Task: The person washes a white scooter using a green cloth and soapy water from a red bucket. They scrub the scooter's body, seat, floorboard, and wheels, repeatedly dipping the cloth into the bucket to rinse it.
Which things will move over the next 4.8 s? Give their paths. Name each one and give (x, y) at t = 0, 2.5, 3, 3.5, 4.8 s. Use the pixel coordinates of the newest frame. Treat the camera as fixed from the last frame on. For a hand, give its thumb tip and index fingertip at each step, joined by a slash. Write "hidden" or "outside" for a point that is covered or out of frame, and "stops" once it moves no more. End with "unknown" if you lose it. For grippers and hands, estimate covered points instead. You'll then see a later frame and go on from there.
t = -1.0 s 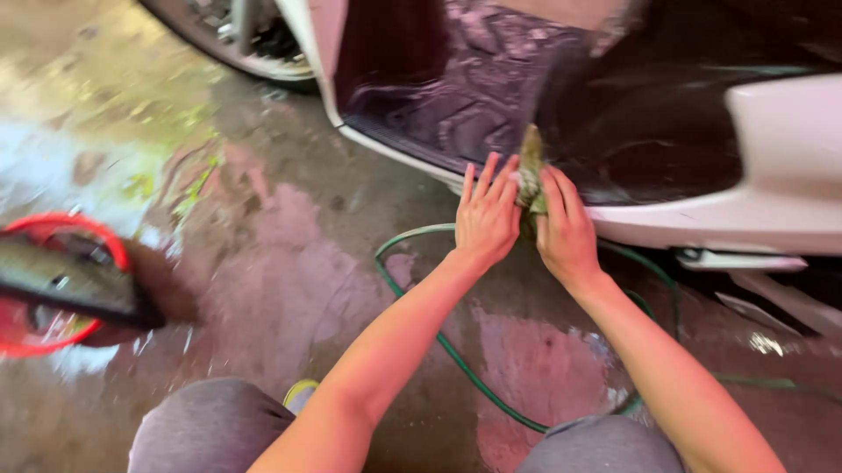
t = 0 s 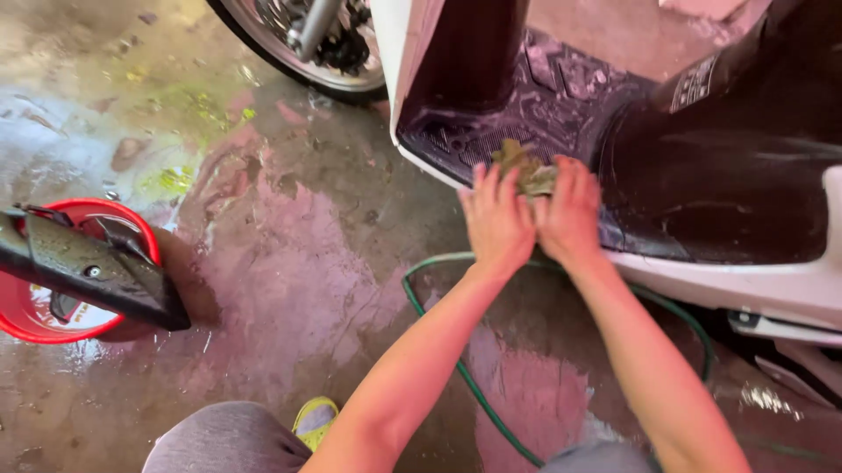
olive green cloth: (524, 168) hidden (380, 95) outside hidden
right hand: (547, 200)/(553, 158) (451, 7)/outside (412, 99)/(443, 56) outside unknown

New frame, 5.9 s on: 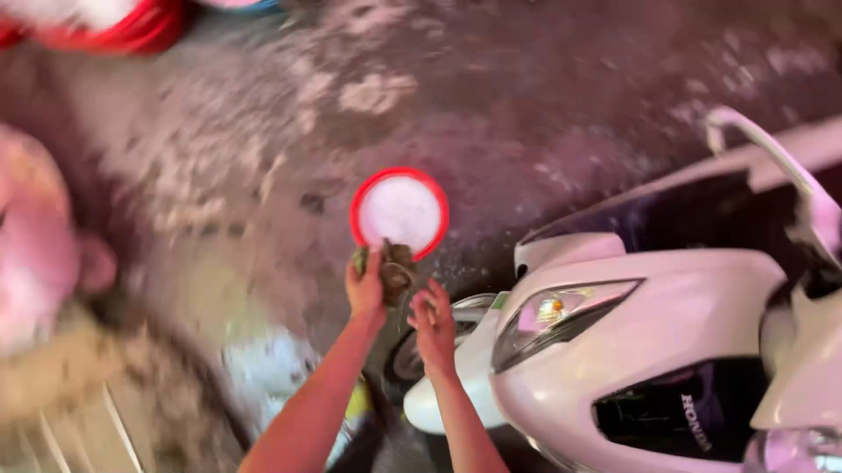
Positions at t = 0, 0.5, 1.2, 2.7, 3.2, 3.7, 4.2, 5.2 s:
olive green cloth: (391, 269) (401, 202) (788, 423) (788, 423) (788, 423) (788, 423) (788, 423) (684, 377)
red basin of soapy water: (399, 214) (399, 214) (398, 211) outside outside outside (813, 452) (668, 381)
green garden hose: (598, 359) (598, 359) (598, 359) (598, 359) (598, 359) (598, 359) (598, 359) (802, 277)
left hand: (376, 250)/(371, 249) (401, 188)/(395, 192) (374, 173)/(373, 167) outside outside outside (807, 465)/(792, 455) outside
right hand: (417, 301)/(429, 282) (416, 251)/(417, 246) (412, 249)/(422, 250) outside outside outside outside (718, 397)/(734, 379)

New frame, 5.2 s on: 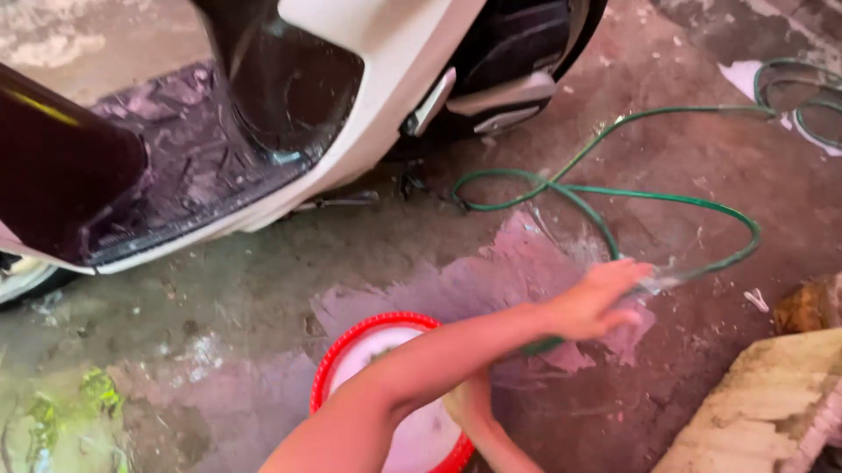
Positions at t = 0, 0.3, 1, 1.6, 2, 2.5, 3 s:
olive green cloth: (384, 355) (396, 390) (403, 355) (351, 89) (283, 176) (87, 288) outside
left hand: (621, 310)/(637, 278) (400, 302)/(392, 314) (383, 342)/(368, 322) (284, 133)/(291, 125) (245, 188)/(241, 182) (55, 282)/(44, 289) outside
right hand: (448, 390)/(463, 346) (411, 390)/(390, 378) (403, 347)/(380, 333) (315, 93)/(322, 56) (238, 199)/(235, 168) (82, 253)/(56, 246) outside

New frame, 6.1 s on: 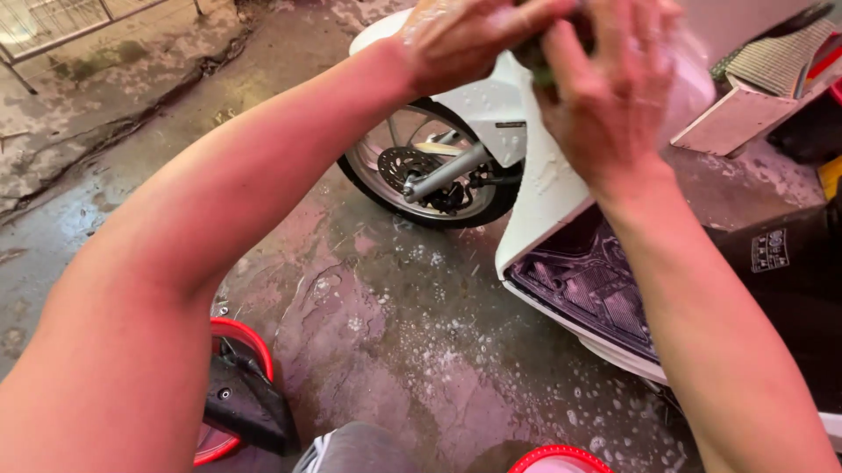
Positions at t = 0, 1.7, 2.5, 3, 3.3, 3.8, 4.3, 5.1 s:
olive green cloth: (553, 46) outside (701, 28) (720, 58) (793, 51) outside outside hidden
left hand: (540, 30)/(583, 6) outside unknown
right hand: (528, 33)/(562, 25) (622, 1)/outside outside (739, 61)/(767, 61) (748, 64)/(812, 7) outside outside unknown

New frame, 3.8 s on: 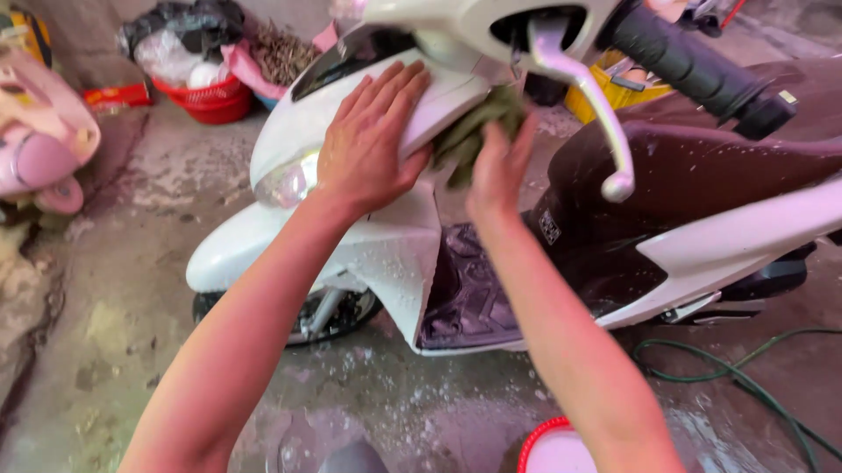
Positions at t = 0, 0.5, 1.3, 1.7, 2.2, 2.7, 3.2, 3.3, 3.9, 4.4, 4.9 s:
olive green cloth: (476, 131) (651, 39) outside outside outside outside outside outside outside outside outside
left hand: (426, 150)/(426, 77) (514, 2)/outside outside outside outside outside outside outside outside outside outside
right hand: (480, 116)/(506, 93) (661, 21)/(656, 24) outside outside outside outside outside outside outside outside outside

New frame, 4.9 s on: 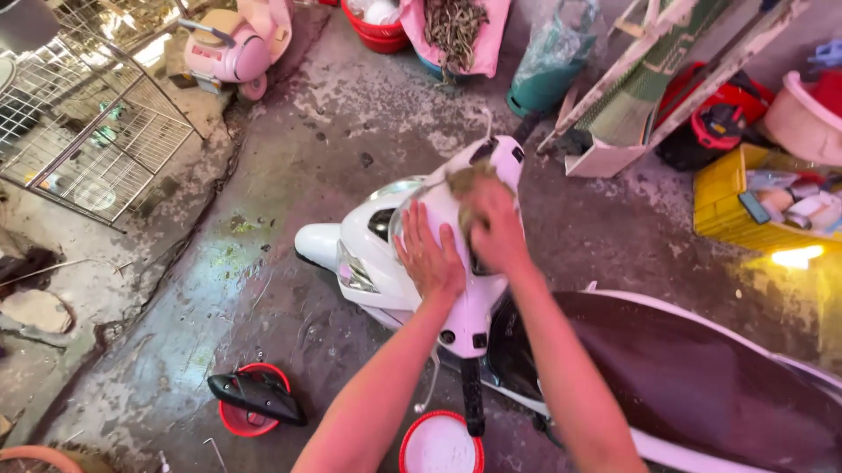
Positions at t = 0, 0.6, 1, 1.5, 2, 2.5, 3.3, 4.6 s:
olive green cloth: (474, 188) (434, 178) (461, 151) (510, 152) (510, 127) (533, 184) (529, 213) (454, 442)
left hand: (444, 226)/(422, 204) (390, 228)/(383, 210) (476, 248)/(435, 201) (489, 235)/(441, 197) (496, 236)/(452, 198) (500, 237)/(456, 199) (501, 236)/(456, 197) (434, 403)/(438, 399)
right hand: (468, 222)/(458, 202) (432, 199)/(432, 181) (459, 159)/(462, 141) (513, 170)/(521, 139) (519, 121)/(523, 127) (526, 206)/(533, 186) (527, 218)/(527, 214) (463, 425)/(460, 426)

